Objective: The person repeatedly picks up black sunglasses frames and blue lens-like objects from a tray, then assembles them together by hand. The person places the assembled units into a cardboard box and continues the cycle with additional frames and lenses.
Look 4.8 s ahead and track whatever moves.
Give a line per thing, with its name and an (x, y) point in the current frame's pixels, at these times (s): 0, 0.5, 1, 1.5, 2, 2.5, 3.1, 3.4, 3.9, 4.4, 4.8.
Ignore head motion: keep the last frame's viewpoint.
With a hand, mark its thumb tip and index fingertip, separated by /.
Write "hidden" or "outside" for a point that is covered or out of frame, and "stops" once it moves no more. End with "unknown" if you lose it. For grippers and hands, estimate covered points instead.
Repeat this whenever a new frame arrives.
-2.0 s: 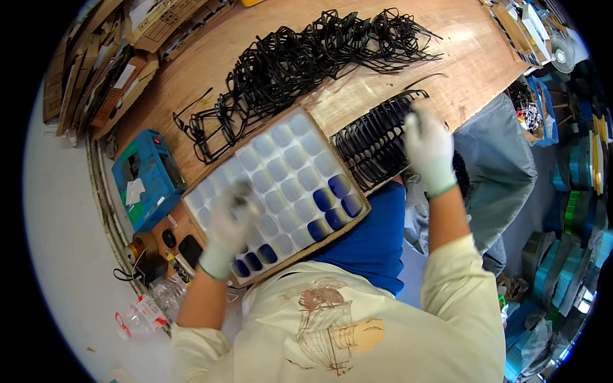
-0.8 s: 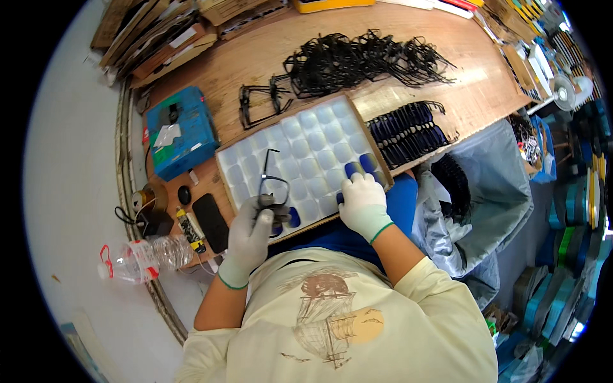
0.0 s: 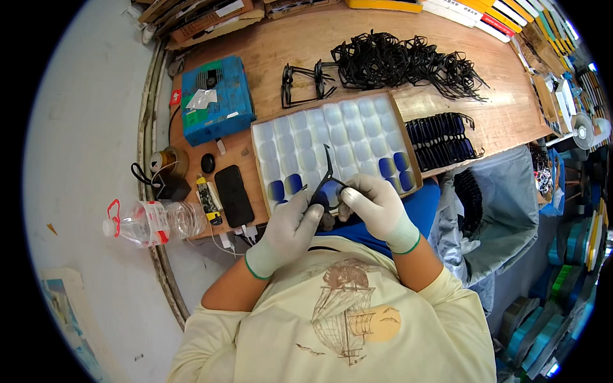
black sunglasses frame: (326, 194) (333, 208) (317, 215) (318, 202) (324, 204) (326, 213) (350, 226) (366, 198) (361, 193) (342, 219) (340, 212)
blue gradient lens: (329, 194) (338, 210) (318, 218) (319, 203) (326, 205) (328, 214) (370, 237) (365, 220) hidden hidden hidden
blue gradient lens: (320, 201) (320, 201) (320, 201) (320, 201) (320, 201) (320, 201) (320, 201) (318, 201) (333, 198) (340, 217) (339, 212)
left hand: (318, 209)/(322, 204) (322, 223)/(326, 221) (300, 230)/(305, 226) (308, 215)/(313, 214) (312, 220)/(316, 210) (322, 230)/(321, 210) (325, 198)/(316, 187) (318, 209)/(305, 193) (324, 203)/(318, 194) (326, 222)/(332, 210) (327, 212)/(330, 211)
right hand: (346, 193)/(342, 195) (352, 213)/(349, 217) (335, 223)/(332, 221) (337, 206)/(338, 210) (335, 217)/(335, 214) (331, 222)/(334, 225) (377, 240)/(383, 232) (369, 229)/(369, 187) (356, 209)/(357, 188) (350, 231)/(335, 228) (346, 227)/(339, 223)

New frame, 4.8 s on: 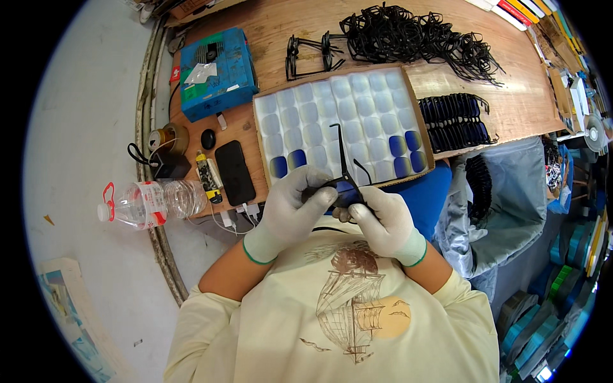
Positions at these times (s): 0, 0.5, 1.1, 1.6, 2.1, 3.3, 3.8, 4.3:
black sunglasses frame: (346, 193) (348, 185) (428, 129) (472, 107) (469, 101) stops
black sunglasses frame: (291, 57) (291, 57) (291, 57) (277, 72) (284, 48) (341, 164) (348, 169) (354, 170)
black sunglasses frame: hidden (326, 53) (326, 53) (326, 53) (299, 46) (316, 142) (319, 143) (314, 138)
black sunglasses frame: hidden hidden hidden hidden (324, 43) (328, 110) (334, 116) (335, 119)
blue gradient lens: (397, 146) (397, 146) (397, 146) (397, 146) (396, 144) (348, 162) (352, 166) (356, 168)
left hand: (332, 193)/(335, 191) (339, 198)/(336, 187) (322, 107)/(315, 101) (280, 51)/(277, 56) (296, 54)/(292, 54) (334, 175)/(335, 170) (338, 185)/(339, 178) (337, 183)/(338, 170)
right hand: (353, 209)/(345, 205) (353, 201)/(351, 195) (428, 139)/(427, 137) (470, 111)/(467, 118) (402, 149)/(408, 138) (362, 165)/(354, 167) (365, 171)/(359, 176) (365, 179)/(367, 179)

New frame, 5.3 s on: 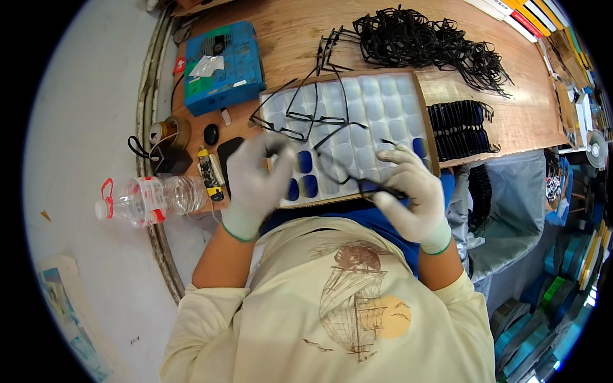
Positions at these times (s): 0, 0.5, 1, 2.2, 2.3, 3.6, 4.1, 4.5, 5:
black sunglasses frame: (356, 178) (375, 157) (346, 182) (342, 187) (342, 187) (347, 187) (362, 175) (353, 182) (485, 121)
black sunglasses frame: (279, 128) (279, 128) (279, 128) (279, 128) (279, 128) (279, 128) (279, 128) (279, 128) (262, 138)
blue gradient lens: (381, 194) (373, 180) hidden hidden hidden hidden hidden hidden hidden
blue gradient lens: (305, 162) (303, 162) (348, 181) (344, 186) (344, 186) (348, 185) (364, 174) (352, 184) hidden
left hand: (299, 158)/(293, 152) (316, 172)/(305, 160) (331, 189)/(339, 177) (335, 192)/(344, 184) (334, 193)/(345, 186) (336, 193)/(338, 192) (350, 194)/(343, 186) (342, 197)/(344, 182) (269, 118)/(239, 112)
right hand: (379, 198)/(387, 190) (376, 191)/(388, 139) (355, 197)/(347, 196) (359, 200)/(343, 199) (359, 201)/(342, 200) (357, 200)/(349, 206) (362, 193)/(359, 186) (361, 199)/(357, 196) (487, 118)/(487, 124)

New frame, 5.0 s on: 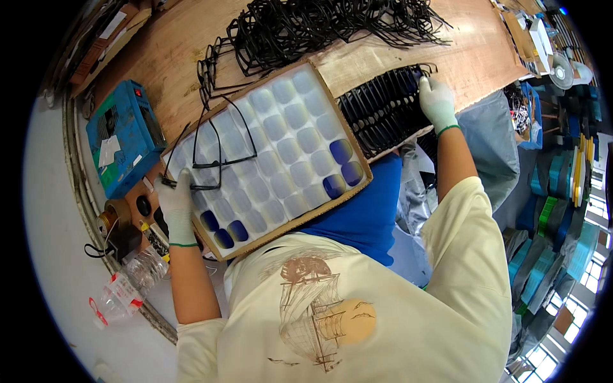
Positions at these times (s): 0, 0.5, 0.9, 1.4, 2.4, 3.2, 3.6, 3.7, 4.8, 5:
black sunglasses frame: (189, 185) (152, 183) (196, 185) (247, 219) (230, 253) (213, 286) (210, 285) (225, 297) (225, 284) (222, 288)
blue gradient lens: (341, 151) (337, 149) (337, 146) (257, 255) (232, 259) (217, 283) (217, 280) (231, 292) (251, 283) hidden
blue gradient lens: (209, 221) (209, 221) (209, 221) (209, 221) (209, 221) (209, 221) (209, 221) (209, 221) (221, 254) (233, 260)
left hand: (182, 170)/(157, 172) (172, 185)/(151, 183) (205, 211)/(201, 193) (244, 236)/(243, 220) (231, 265)/(237, 254) (231, 284)/(222, 264) (232, 283)/(219, 268) (244, 291)/(238, 275) (211, 258)/(205, 252) (221, 266)/(219, 253)
right hand: (423, 77)/(426, 82) (345, 148)/(347, 134) (347, 149)/(351, 133) (275, 237)/(273, 227) (250, 250)/(266, 251) (239, 274)/(251, 273) (236, 276)/(238, 260) (249, 284)/(237, 263) (263, 271)/(243, 235) (253, 272)/(251, 263)

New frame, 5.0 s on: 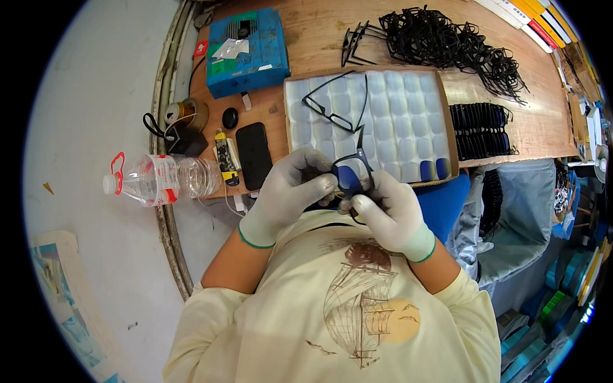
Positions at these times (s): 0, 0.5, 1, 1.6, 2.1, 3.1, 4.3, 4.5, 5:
black sunglasses frame: (354, 180) (349, 187) (357, 183) (404, 168) (504, 129) (506, 119) stops
black sunglasses frame: (329, 114) (329, 114) (329, 114) (329, 114) (317, 117) (359, 164) (363, 189) (361, 176) (357, 181)
blue gradient lens: (348, 178) (349, 185) (358, 182) (406, 168) hidden hidden hidden hidden hidden
blue gradient lens: (427, 170) (427, 170) (427, 170) (427, 170) (427, 170) (383, 177) (371, 191) (369, 177) (370, 184)
left hand: (331, 179)/(330, 169) (335, 188)/(341, 182) (355, 184)/(353, 177) (400, 174)/(392, 164) (311, 111)/(315, 97) (351, 177)/(352, 142) (351, 197)/(356, 200) (352, 192)/(355, 193) (347, 193)/(347, 191)
right hand: (358, 199)/(356, 193) (360, 200)/(351, 203) (369, 195)/(367, 187) (410, 177)/(414, 173) (508, 124)/(507, 134) (394, 180)/(397, 167) (382, 192)/(375, 195) (379, 188)/(375, 192) (377, 200)/(380, 200)

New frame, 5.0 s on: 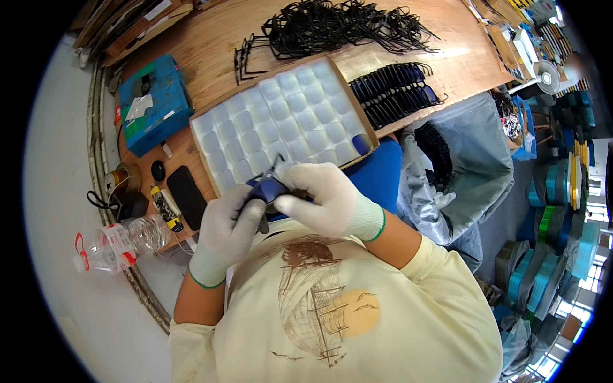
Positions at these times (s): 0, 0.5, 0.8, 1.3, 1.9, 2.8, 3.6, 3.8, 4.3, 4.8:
black sunglasses frame: (265, 190) (244, 197) (264, 205) (275, 172) (286, 161) (266, 193) (289, 166) (326, 137) (420, 78) (415, 67)
black sunglasses frame: (238, 65) (238, 65) (238, 65) (238, 65) (238, 65) (238, 65) (238, 65) (238, 65) (238, 65) (222, 68)
blue gradient lens: (269, 190) (249, 194) (265, 205) (284, 193) hidden hidden hidden hidden hidden hidden
blue gradient lens: (253, 188) (253, 188) (253, 188) (256, 189) (261, 192) (263, 194) (293, 162) (331, 134) hidden hidden
left hand: (258, 204)/(261, 202) (249, 211)/(242, 184) (262, 222)/(258, 198) (262, 196)/(246, 181) (261, 195)/(249, 187) (261, 205)/(261, 197) (289, 181)/(290, 167) (317, 149)/(320, 132) (237, 60)/(225, 55) (227, 58)/(223, 63)
right hand: (283, 202)/(289, 200) (267, 207)/(275, 206) (272, 205)/(270, 176) (292, 204)/(279, 156) (299, 184)/(288, 156) (284, 199)/(284, 203) (303, 178)/(300, 174) (347, 141)/(342, 137) (419, 77)/(418, 82) (370, 133)/(374, 121)

